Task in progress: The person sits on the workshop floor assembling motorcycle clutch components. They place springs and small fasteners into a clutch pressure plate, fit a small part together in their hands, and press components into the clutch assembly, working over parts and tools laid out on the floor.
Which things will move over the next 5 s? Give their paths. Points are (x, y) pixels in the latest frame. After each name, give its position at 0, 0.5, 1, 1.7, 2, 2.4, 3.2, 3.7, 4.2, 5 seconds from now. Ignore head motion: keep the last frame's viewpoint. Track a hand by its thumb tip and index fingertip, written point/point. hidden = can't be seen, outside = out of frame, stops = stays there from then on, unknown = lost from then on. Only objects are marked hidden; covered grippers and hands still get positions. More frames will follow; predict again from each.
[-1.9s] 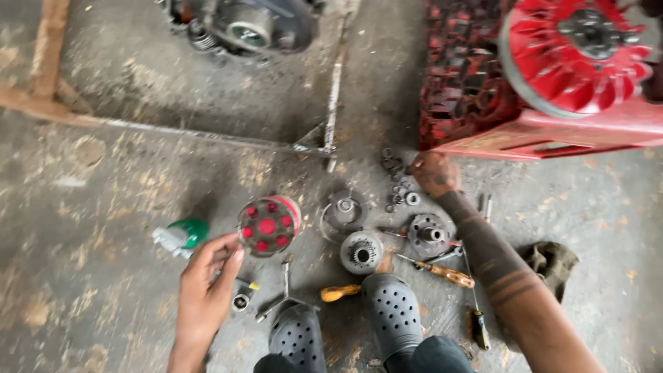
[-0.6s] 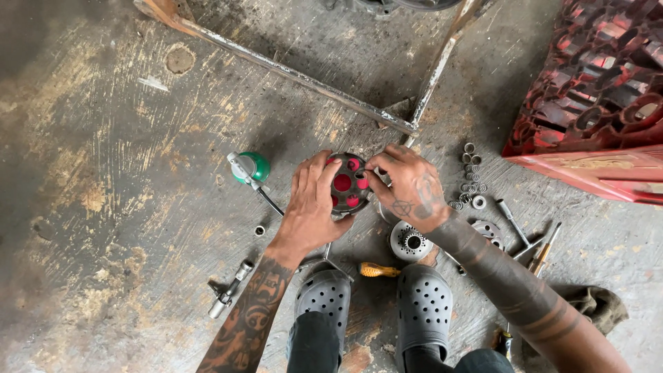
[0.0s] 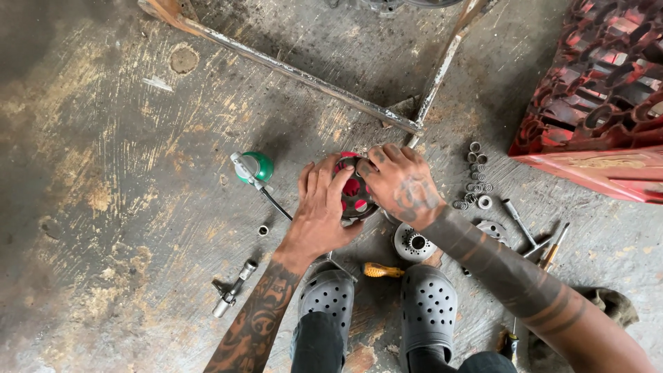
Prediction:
round metal clutch plate with holes: (351, 188) (350, 187) (348, 187) (352, 189) (350, 188) (346, 191) (367, 208) (367, 217) (369, 216) (355, 215)
left hand: (359, 217)/(352, 165) (359, 218)/(350, 164) (357, 216)/(343, 162) (361, 220)/(351, 173) (362, 220)/(351, 179) (357, 225)/(344, 197) (371, 209)/(355, 181) (376, 208)/(361, 203) (375, 200)/(358, 209) (353, 189)/(342, 189)
right hand: (367, 168)/(365, 165) (369, 174)/(362, 168) (386, 167)/(371, 161) (368, 176)/(370, 155) (369, 170)/(370, 160) (363, 170)/(361, 160) (381, 186)/(387, 177) (379, 209)/(375, 192) (388, 201)/(389, 198) (378, 224)/(372, 194)

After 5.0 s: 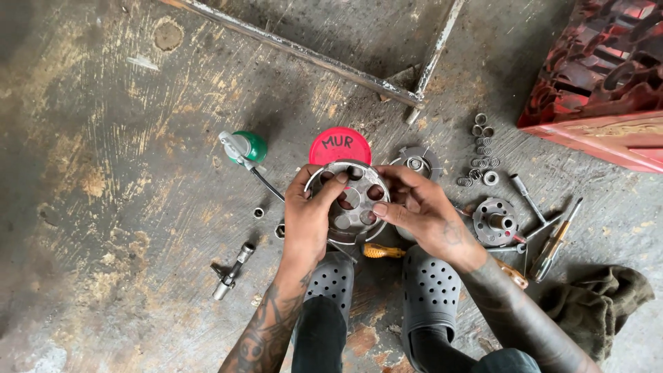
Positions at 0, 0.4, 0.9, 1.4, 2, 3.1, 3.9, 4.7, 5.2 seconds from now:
round metal clutch plate with holes: (348, 201) (380, 198) (396, 196) (384, 211) (396, 230) (350, 155) (344, 151) (350, 154) (350, 154)
small metal spring cup: hidden hidden hidden hidden (391, 261) (354, 132) (350, 130) (357, 133) (357, 133)
left hand: (347, 173)/(336, 173) (367, 216)/(364, 173) (377, 219)/(368, 178) (373, 212)/(370, 188) (380, 242)/(384, 236) (324, 166)/(318, 129) (313, 159)/(321, 120) (382, 198)/(390, 167) (385, 204)/(393, 174)
right hand: (372, 211)/(366, 178) (418, 183)/(400, 156) (446, 186)/(429, 150) (411, 239)/(412, 195) (427, 271)/(436, 266) (381, 150)/(385, 135) (367, 154)/(377, 135) (517, 175)/(517, 163) (506, 139)/(503, 130)

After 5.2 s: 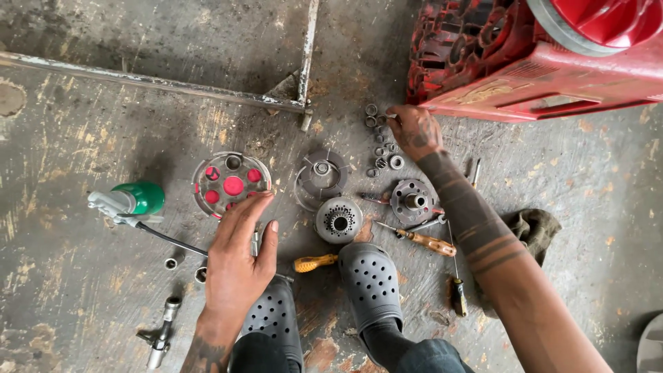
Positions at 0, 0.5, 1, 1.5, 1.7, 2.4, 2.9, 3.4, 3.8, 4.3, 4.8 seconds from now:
round metal clutch plate with holes: (232, 185) (232, 185) (233, 187) (234, 190) (235, 191) (248, 186) (244, 188) (245, 186) (237, 187) (226, 185) (224, 183)
small metal spring cup: (233, 162) (233, 162) (227, 166) hidden hidden hidden hidden hidden hidden (217, 164) (216, 162)
small metal spring cup: (382, 119) (392, 120) (350, 108) (249, 181) (254, 180) (263, 176) hidden hidden hidden (241, 172) (240, 169)
left hand: (274, 227)/(270, 196) (227, 212)/(217, 186) (266, 212)/(208, 147) (265, 217)/(212, 146) (269, 216)/(219, 146) (272, 213)/(225, 152) (265, 213)/(218, 151) (265, 211)/(217, 150) (265, 210)/(211, 148) (261, 200)/(192, 149) (264, 201)/(192, 148)
right hand: (394, 121)/(389, 113) (394, 121)/(395, 117) (361, 105)/(359, 99) (256, 176)/(254, 172) (267, 183)/(261, 172) (259, 179)/(266, 155) (262, 177)/(261, 158) (267, 176)/(257, 159) (249, 182)/(250, 140) (346, 119)/(344, 96) (389, 115)/(389, 101)

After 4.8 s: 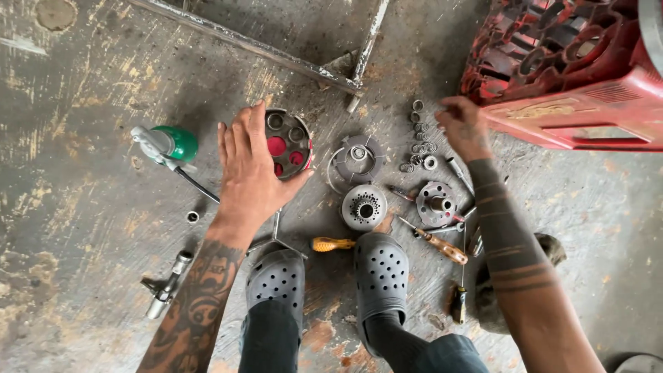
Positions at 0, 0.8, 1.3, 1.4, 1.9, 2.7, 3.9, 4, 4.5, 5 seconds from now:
round metal clutch plate with holes: (278, 145) (278, 145) (274, 148) (275, 148) (273, 147) (277, 147) (277, 150) (286, 151) (295, 159) (276, 150)
small metal spring cup: (275, 121) (277, 120) (273, 124) (274, 124) (270, 122) (273, 120) (274, 122) (284, 122) (291, 132) (271, 123)
small metal spring cup: (296, 135) (298, 132) (295, 137) (294, 136) (291, 134) (297, 132) (298, 133) (306, 136) (314, 144) (295, 136)
small metal spring cup: (417, 105) (382, 92) (296, 160) (298, 159) (296, 158) (299, 158) (298, 162) (305, 164) (315, 170) (295, 163)
left hand: (309, 172)/(260, 101) (305, 187)/(251, 112) (299, 178)/(258, 118) (299, 177)/(258, 119) (298, 175)/(254, 121) (302, 169)/(260, 128) (298, 177)/(260, 120) (307, 182)/(267, 111) (312, 194)/(269, 113) (288, 188)/(245, 106)
right hand: (438, 116)/(441, 102) (385, 91)/(386, 86) (294, 155)/(297, 148) (300, 154)/(301, 149) (302, 157)/(305, 148) (298, 152)/(320, 140) (296, 156)/(304, 137) (302, 163)/(306, 141) (313, 169)/(323, 138) (299, 152)/(310, 126)

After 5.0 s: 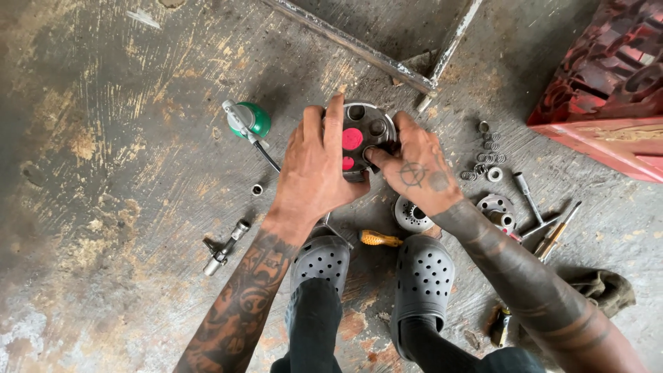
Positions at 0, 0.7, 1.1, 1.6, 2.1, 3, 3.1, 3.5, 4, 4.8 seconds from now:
small metal spring cup: (376, 127) (376, 130) (377, 121) (385, 120) (372, 115) (381, 115) stops
small metal spring cup: (370, 154) (375, 158) (378, 149) (385, 149) (375, 139) (382, 139) stops
small metal spring cup: (483, 126) (483, 126) (483, 126) (483, 126) (483, 126) (483, 126) (483, 126) (491, 125) (493, 126) (468, 114)
left hand: (357, 177)/(338, 92) (372, 174)/(329, 102) (383, 177)/(329, 91) (383, 172)/(341, 89) (371, 163)/(331, 91) (391, 166)/(331, 97) (384, 161)/(322, 101) (371, 161)/(330, 110) (362, 185)/(329, 103) (364, 173)/(336, 96)
right hand: (377, 144)/(391, 120) (371, 164)/(379, 149) (382, 153)/(384, 147) (388, 151)/(388, 141) (447, 127)/(451, 109) (534, 150)/(537, 139) (527, 152)/(530, 142) (485, 133)/(496, 122) (505, 120)/(508, 119) (470, 117)/(469, 107)

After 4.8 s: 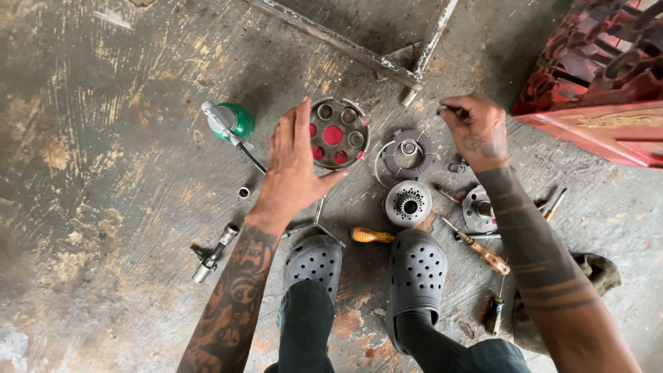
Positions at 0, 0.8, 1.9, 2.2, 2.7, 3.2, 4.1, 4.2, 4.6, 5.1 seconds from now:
round metal clutch plate with holes: (333, 134) (332, 137) (335, 133) (345, 134) (342, 135) (329, 132) (318, 136) stops
small metal spring cup: (325, 111) (318, 118) (316, 114) (314, 116) (311, 118) (308, 120) (298, 124) stops
small metal spring cup: (349, 116) (341, 115) (339, 105) (351, 107) (348, 108) (328, 108) (319, 112) stops
small metal spring cup: (355, 139) hidden (358, 122) (369, 124) (367, 125) (349, 119) (340, 123) stops
small metal spring cup: (441, 110) (349, 154) (355, 148) (363, 150) (359, 152) (350, 145) (339, 148) stops
left hand: (342, 174)/(308, 98) (346, 175)/(313, 98) (353, 163)/(308, 100) (360, 162)/(322, 103) (352, 166)/(323, 102) (357, 163)/(299, 98) (352, 175)/(281, 124) (349, 177)/(281, 131) (351, 186)/(299, 146) (349, 185)/(311, 155)
right hand: (444, 113)/(442, 104) (351, 151)/(354, 140) (357, 150)/(379, 123) (360, 149)/(379, 128) (351, 145)/(357, 130) (410, 120)/(421, 105) (475, 148)/(477, 137) (430, 163)/(430, 157) (500, 148)/(503, 141) (476, 177)/(483, 168)

